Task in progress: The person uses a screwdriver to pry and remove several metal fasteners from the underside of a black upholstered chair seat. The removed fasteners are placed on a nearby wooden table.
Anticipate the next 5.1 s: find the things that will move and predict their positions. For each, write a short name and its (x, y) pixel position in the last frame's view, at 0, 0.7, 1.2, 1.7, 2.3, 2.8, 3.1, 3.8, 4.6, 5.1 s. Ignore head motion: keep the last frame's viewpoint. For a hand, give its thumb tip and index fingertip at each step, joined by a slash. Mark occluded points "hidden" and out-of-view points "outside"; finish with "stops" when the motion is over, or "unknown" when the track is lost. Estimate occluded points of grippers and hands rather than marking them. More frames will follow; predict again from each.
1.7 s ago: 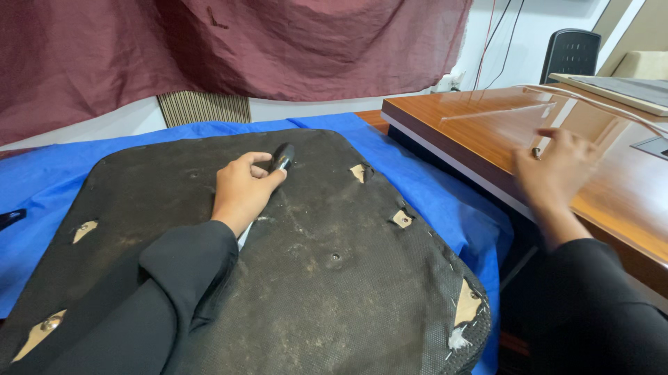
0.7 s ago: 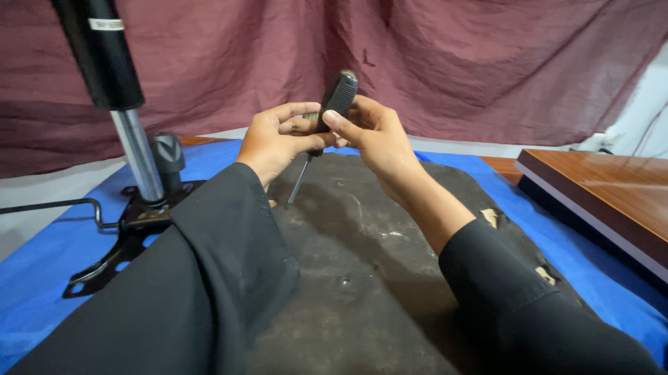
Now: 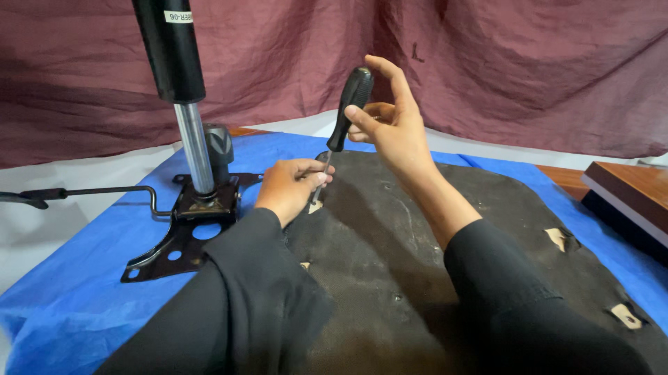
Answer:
black-handled screwdriver: (343, 125) (336, 136) (333, 131) (337, 133) (335, 136) (339, 133) (339, 134) (342, 138) (338, 136) (337, 135)
left hand: (322, 176)/(328, 169) (329, 184)/(319, 179) (325, 177)/(328, 175) (323, 172)/(331, 167) (332, 191)/(326, 173) (324, 194)/(328, 178) (327, 195)/(328, 180) (336, 198)/(328, 178) (350, 185)/(330, 181) (313, 171)/(329, 160)
right hand: (350, 111)/(365, 70) (345, 90)/(341, 63) (348, 80)/(343, 59) (359, 81)/(357, 63) (340, 85)/(342, 60) (359, 84)/(360, 62) (362, 81)/(361, 63) (352, 89)/(361, 61) (355, 87)/(357, 62) (357, 84)/(352, 66)

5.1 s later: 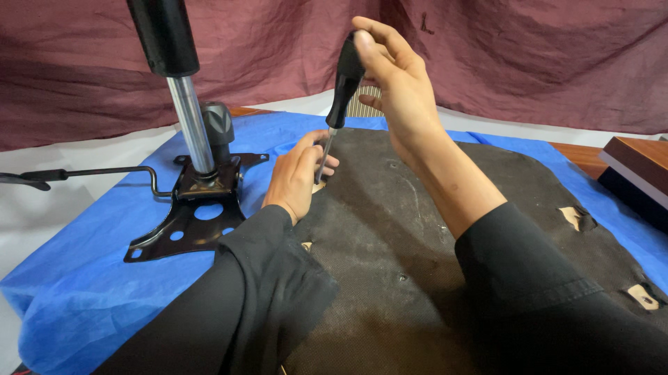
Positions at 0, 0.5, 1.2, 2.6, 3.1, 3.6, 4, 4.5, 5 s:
right hand: (361, 48)/(355, 27) (350, 50)/(355, 26) (348, 53)/(354, 31) (354, 50)/(354, 25) (350, 45)/(355, 24) (347, 50)/(352, 21) (358, 45)/(356, 25) (362, 50)/(359, 27) (346, 48)/(357, 22)

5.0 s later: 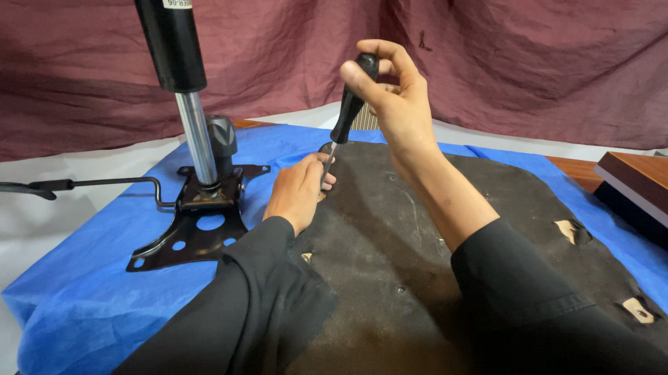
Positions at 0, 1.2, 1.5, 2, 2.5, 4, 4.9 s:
black-handled screwdriver: (344, 123) (355, 119) (412, 153) (574, 204) (624, 212) (631, 229) (335, 187)
black upholstered chair seat: (426, 279) (434, 263) (437, 258) (449, 258) (463, 255) (429, 298) (445, 349)
left hand: (316, 162)/(331, 162) (315, 191)/(316, 169) (322, 197)/(299, 188) (331, 208)/(298, 219) (334, 222)/(305, 226) (246, 272)/(251, 307) (232, 274)/(252, 292)
right hand: (348, 70)/(359, 46) (351, 116)/(356, 108) (400, 146)/(401, 152) (574, 185)/(612, 201) (615, 198)/(644, 214) (597, 223)/(617, 227) (319, 166)/(316, 162)

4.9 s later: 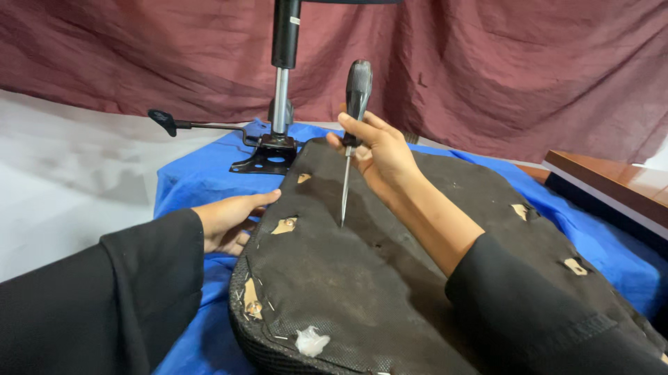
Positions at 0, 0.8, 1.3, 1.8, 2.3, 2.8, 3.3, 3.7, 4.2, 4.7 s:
black-handled screwdriver: (352, 130) (308, 128) (302, 127) (305, 127) (301, 125) (295, 122) (308, 130) (316, 131) (315, 130) (321, 130)
left hand: (277, 195)/(282, 221) (268, 179)/(281, 172) (283, 205)/(289, 194) (281, 201)/(289, 193) (282, 201)/(291, 194) (283, 197)/(293, 193) (287, 204)/(293, 193) (291, 208)/(289, 199) (299, 213)/(294, 206) (291, 213)/(291, 201)
right hand: (346, 116)/(343, 117) (309, 116)/(302, 100) (295, 120)/(300, 115) (295, 118)/(302, 110) (292, 126)/(297, 125) (298, 123)/(286, 112) (310, 130)/(305, 120) (315, 126)/(314, 127) (316, 123)/(307, 109) (318, 124)/(309, 111)

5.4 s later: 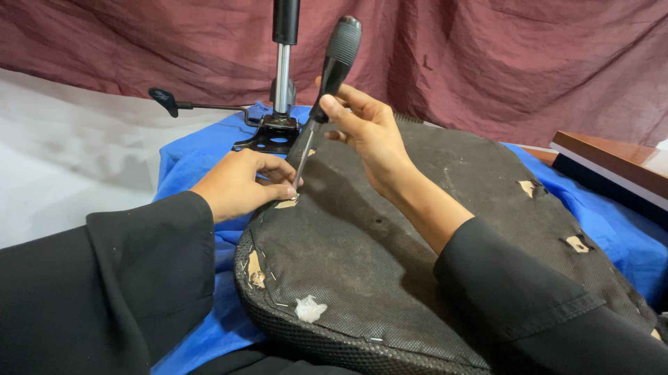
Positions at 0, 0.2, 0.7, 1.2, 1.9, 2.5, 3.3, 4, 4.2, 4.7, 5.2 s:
black-handled screwdriver: (323, 104) (326, 105) (326, 103) (324, 103) (330, 98) (334, 112) (310, 104) (319, 104) (318, 107) (324, 116) (346, 125)
small metal screw: (293, 197) hidden hidden hidden hidden hidden hidden (275, 190) hidden hidden hidden
left hand: (294, 192)/(300, 182) (291, 200)/(297, 186) (296, 197)/(294, 182) (298, 199)/(300, 180) (300, 193)/(305, 180) (278, 188)/(292, 167) (272, 193)/(283, 172) (285, 202)/(281, 170) (280, 191)/(282, 172) (285, 197)/(288, 183) (278, 194)/(283, 166)
right hand: (329, 102)/(318, 86) (330, 100)/(319, 86) (333, 97)/(326, 80) (330, 100)/(325, 82) (335, 91)/(329, 71) (352, 104)/(369, 52) (342, 51)/(341, 25) (358, 46)/(355, 24) (363, 46)/(347, 33) (368, 56)/(360, 39) (400, 72)/(393, 66)

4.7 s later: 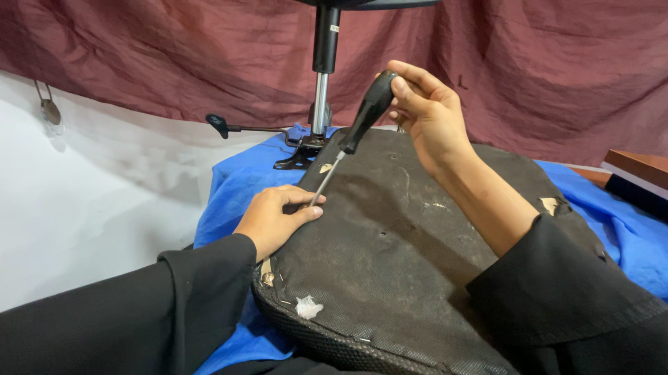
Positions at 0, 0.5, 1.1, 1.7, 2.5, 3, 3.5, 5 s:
black-handled screwdriver: (354, 138) (375, 145) (369, 145) stops
left hand: (317, 213)/(320, 200) (310, 210)/(316, 183) (304, 211)/(312, 192) (306, 210)/(312, 192) (308, 210)/(312, 192) (303, 214)/(315, 188) (304, 213)/(314, 191) (308, 210)/(311, 194)
right hand: (397, 81)/(390, 65) (428, 95)/(422, 89) (425, 94)/(419, 85) (425, 95)/(420, 88) (421, 99)/(417, 93) (408, 108)/(411, 93) (408, 116)/(410, 88) (415, 114)/(412, 86)

